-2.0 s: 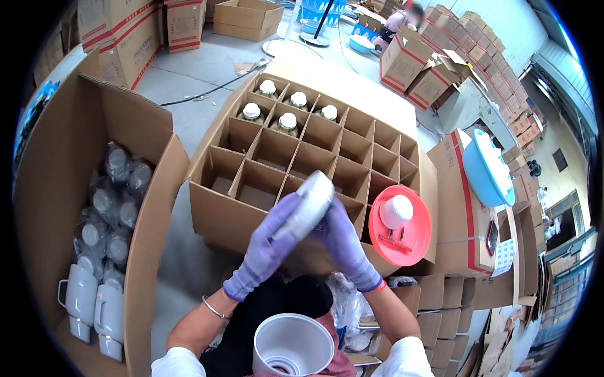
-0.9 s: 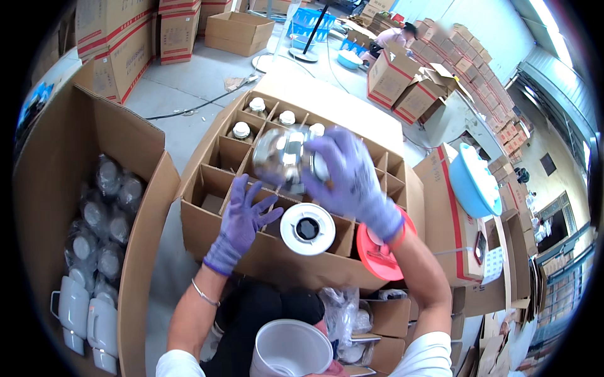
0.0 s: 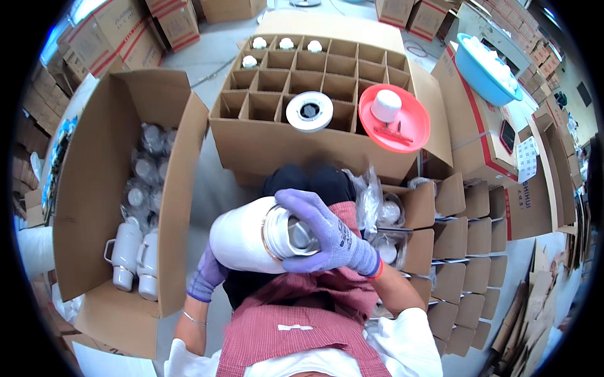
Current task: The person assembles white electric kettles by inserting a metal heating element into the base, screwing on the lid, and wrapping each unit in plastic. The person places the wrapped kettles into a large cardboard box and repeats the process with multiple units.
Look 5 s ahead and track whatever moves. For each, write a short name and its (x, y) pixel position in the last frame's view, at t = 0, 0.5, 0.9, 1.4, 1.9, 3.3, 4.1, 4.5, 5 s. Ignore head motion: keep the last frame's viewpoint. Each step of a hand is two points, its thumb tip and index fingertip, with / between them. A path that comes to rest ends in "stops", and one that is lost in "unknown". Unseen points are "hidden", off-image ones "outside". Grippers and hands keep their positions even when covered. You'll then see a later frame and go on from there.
white kettle body with handle: (257, 236) (268, 199) (277, 212) (290, 253) (281, 249) (292, 261) (305, 293) (298, 278) (301, 281)
round white base with black center: (310, 111) (310, 111) (310, 111) (312, 109) (283, 148) (291, 240) (349, 299) (336, 274) (340, 283)
shiny silver inner liner: (300, 235) (312, 190) (263, 183) (296, 234) (282, 235) hidden hidden hidden hidden
left hand: (241, 253)/(237, 225) (264, 223)/(260, 194) (261, 208)/(277, 177) (302, 243)/(291, 227) (250, 138)/(282, 131) (285, 268)/(300, 228) (289, 263)/(291, 264) (262, 254)/(272, 250) (265, 265)/(272, 254)
right hand: (291, 271)/(286, 198) (289, 209)/(309, 147) (327, 252)/(329, 225) (311, 127)/(306, 108) (301, 152)/(278, 147) (281, 220)/(271, 210) (344, 287)/(344, 260) (335, 274)/(334, 242) (321, 264)/(317, 240)

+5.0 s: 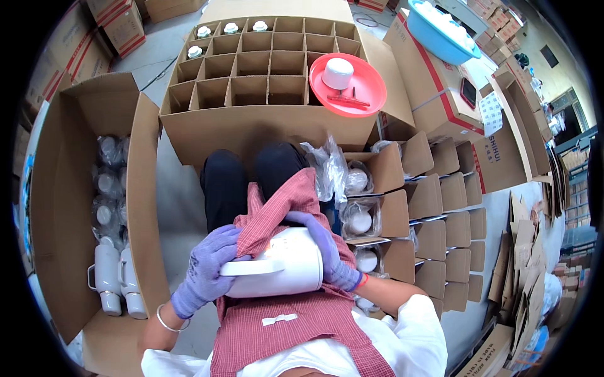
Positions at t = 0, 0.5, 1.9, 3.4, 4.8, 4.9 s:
white kettle body with handle: (277, 264) (206, 277) (231, 86) (229, 77) (233, 161) (251, 180)
round white base with black center: (318, 258) (254, 275) (225, 30) (205, 37) (278, 136) (281, 142)
white cup-shaped lid: (337, 74) (337, 74) (333, 68) (265, 133) (162, 200) (189, 220)
red pronged tool: (348, 101) (348, 101) (348, 101) (348, 101) (299, 127) (311, 131)
left hand: (237, 255)/(242, 242) (158, 255)/(168, 239) (200, 115)/(208, 100) (204, 118)/(213, 102) (198, 175)/(204, 156) (232, 201)/(221, 173)
right hand: (295, 242)/(286, 218) (292, 287)/(277, 270) (323, 73)/(332, 49) (275, 136)/(278, 122) (278, 127)/(280, 137) (284, 125)/(285, 135)

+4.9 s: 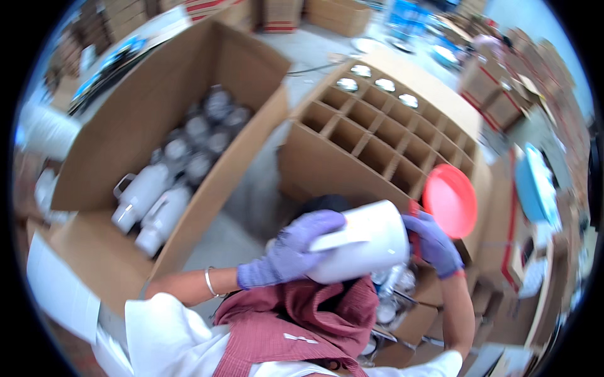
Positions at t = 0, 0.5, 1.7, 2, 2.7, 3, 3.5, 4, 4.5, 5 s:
white kettle body with handle: (357, 243) (334, 270) (334, 270) (334, 270) (334, 270) (328, 268) (454, 314) outside outside hidden
round white base with black center: (398, 232) (351, 241) (351, 241) (351, 241) (351, 241) (341, 242) hidden hidden hidden hidden
white cup-shaped lid: (285, 238) (308, 313) (308, 313) (308, 313) (308, 313) (307, 315) (424, 359) hidden hidden hidden
red pronged tool: (415, 231) (450, 206) (445, 210) stops
clear plastic bag: hidden (198, 166) (325, 154) (359, 152) (355, 215) (351, 250) (459, 295) outside outside hidden
left hand: (330, 248)/(338, 222) (185, 161)/(190, 160) (321, 92)/(352, 105) (363, 165)/(366, 154) (295, 237)/(302, 228) (282, 267)/(288, 248) (398, 317)/(414, 302) (373, 354)/(385, 356) (371, 299)/(377, 299) (318, 200)/(329, 200)
right hand: (402, 216)/(397, 222) (449, 209)/(452, 201) (376, 132)/(369, 136) (410, 138)/(390, 138) (379, 254)/(390, 249) (324, 325)/(330, 316) (406, 353)/(444, 370) outside outside outside

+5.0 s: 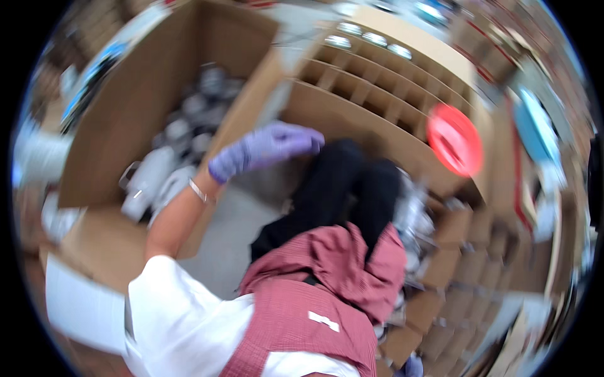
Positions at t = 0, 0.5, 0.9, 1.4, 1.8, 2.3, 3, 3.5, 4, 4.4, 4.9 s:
white kettle body with handle: (151, 176) (145, 194) (143, 199) (142, 198) (153, 184) (172, 176) (308, 104) (350, 159) (335, 218) (346, 235) (347, 226)
white cup-shaped lid: (135, 206) (131, 233) (133, 236) (136, 232) (147, 198) (184, 186) (350, 137) (445, 128) (447, 143) stops
round white base with black center: hidden hidden hidden hidden hidden hidden hidden hidden (328, 198) (338, 219) (340, 207)
left hand: (308, 144)/(319, 144) (128, 188)/(122, 193) (145, 208)/(127, 197) (138, 206)/(120, 195) (130, 196)/(151, 196) (173, 201)/(160, 182) (292, 146)/(315, 142) (320, 224)/(331, 213) (335, 158)/(347, 161) (313, 179)/(330, 188) (308, 175)/(320, 173)
right hand: (437, 343)/(437, 345) (428, 229)/(431, 217) (414, 231)/(418, 221) (418, 213)/(423, 199) (363, 182)/(367, 163) (276, 193)/(277, 162) (354, 160)/(347, 143) (443, 144)/(456, 117) (337, 224)/(338, 211) (363, 242)/(358, 224) (369, 227)/(372, 206)

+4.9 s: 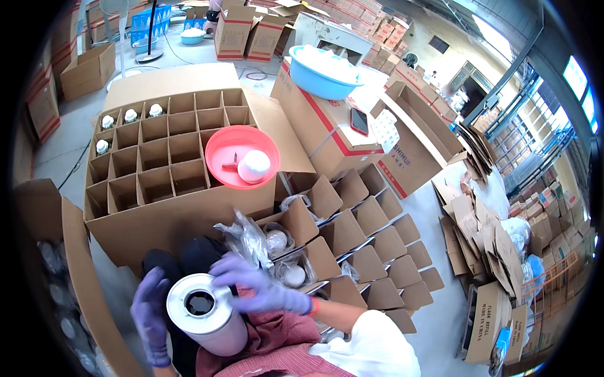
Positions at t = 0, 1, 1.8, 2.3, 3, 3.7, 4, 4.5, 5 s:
white kettle body with handle: (211, 320) (211, 320) (211, 320) (211, 320) (182, 325) (147, 288) (152, 277) (167, 282) (177, 297)
round white base with black center: (199, 303) (162, 207) (172, 177) (179, 161) stops
shiny silver inner liner: (102, 147) (102, 147) (105, 146) (127, 200) (220, 324) (167, 264) (182, 254) (180, 281) (200, 306)
left hand: (153, 301)/(164, 287) (169, 246)/(161, 223) (150, 236)/(140, 213) (131, 224)/(115, 206) (169, 333)/(149, 314) (183, 299)/(149, 268) (175, 297)/(150, 265) (172, 298)/(157, 277) (167, 306)/(156, 290)
right hand: (232, 303)/(218, 288) (166, 202)/(160, 183) (104, 154)/(104, 141) (141, 218)/(126, 198) (239, 342)/(212, 314) (166, 293)/(145, 222) (172, 287)/(164, 216) (182, 312)/(173, 219) (203, 333)/(165, 262)

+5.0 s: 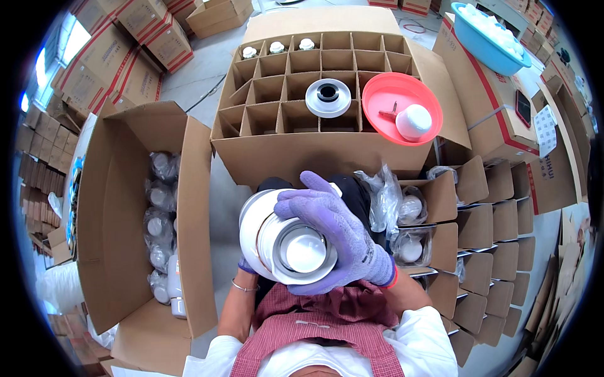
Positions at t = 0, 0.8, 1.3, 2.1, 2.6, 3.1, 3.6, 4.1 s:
white kettle body with handle: (283, 236) (304, 246) (305, 257) (308, 269) (319, 270) (335, 294) (344, 225) (335, 209)
round white base with black center: (327, 97) (327, 97) (301, 109) (306, 239) (328, 252) (377, 290) (395, 225) (381, 201)
shiny silver inner liner: (304, 252) (306, 223) (304, 247) hidden hidden hidden hidden hidden
left hand: (271, 235)/(267, 216) (312, 228)/(290, 223) (278, 160)/(279, 147) (296, 271)/(321, 245) (295, 234)/(306, 221) (314, 270)/(321, 261) (300, 236)/(316, 223) (292, 201)/(309, 193)
right hand: (291, 286)/(283, 206) (342, 247)/(338, 234) (314, 119)/(295, 103) (317, 200)/(306, 191) (331, 264)/(326, 218) (365, 284)/(352, 257) (378, 193)/(363, 172) (379, 165)/(363, 150)

